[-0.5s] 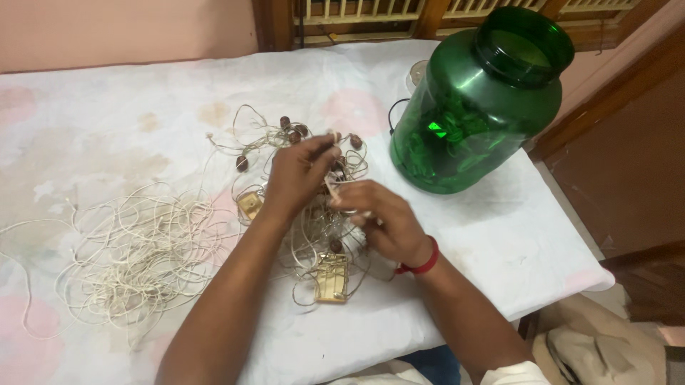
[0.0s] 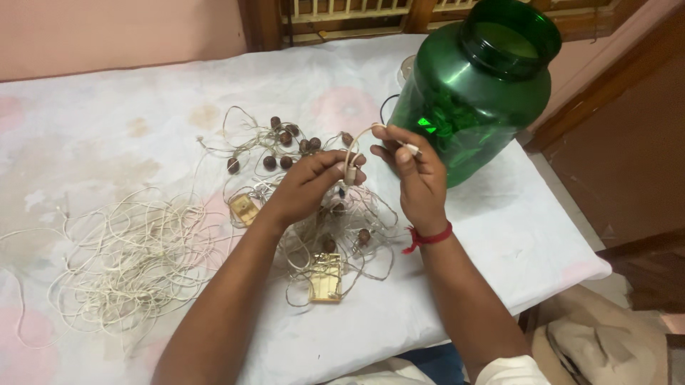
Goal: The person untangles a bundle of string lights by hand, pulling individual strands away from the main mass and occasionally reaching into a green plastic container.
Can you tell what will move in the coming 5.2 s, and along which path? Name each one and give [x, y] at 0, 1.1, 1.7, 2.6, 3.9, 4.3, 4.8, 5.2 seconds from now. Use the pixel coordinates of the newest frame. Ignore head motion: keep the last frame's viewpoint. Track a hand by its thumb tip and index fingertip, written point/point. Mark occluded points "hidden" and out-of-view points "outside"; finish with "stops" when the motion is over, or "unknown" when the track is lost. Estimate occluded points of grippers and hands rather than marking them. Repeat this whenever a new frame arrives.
short white USB cable: [364, 137] [325, 144] [343, 156] [358, 162] [349, 175] [374, 174] [340, 178] [363, 187]
left hand: [343, 168]/[358, 162] [319, 139]/[327, 130] [336, 155]/[344, 165] [357, 183]/[341, 138] [332, 183]/[340, 169] [365, 190]/[362, 181] [336, 168]/[325, 173] [352, 194]/[351, 192]
right hand: [404, 150]/[390, 129] [334, 181]/[336, 167] [343, 169]/[348, 141] [364, 155]/[361, 156] [363, 175]/[362, 169] [380, 155]/[380, 154] [342, 199]/[341, 190] [369, 176]/[368, 170]

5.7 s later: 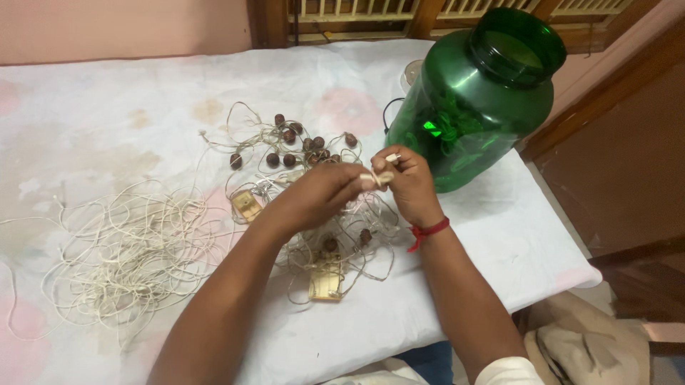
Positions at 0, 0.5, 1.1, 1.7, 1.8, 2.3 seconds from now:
short white USB cable: [379, 175] [350, 176] [354, 182] [366, 162] [365, 161] [356, 149]
left hand: [372, 189]/[364, 195] [349, 157]/[352, 154] [358, 180]/[362, 173] [360, 173]/[370, 141] [360, 172]/[369, 147] [353, 155]/[353, 139]
right hand: [375, 163]/[375, 164] [354, 182]/[352, 176] [361, 184]/[361, 178] [370, 160]/[368, 165] [369, 160]/[367, 163] [364, 171]/[361, 155]

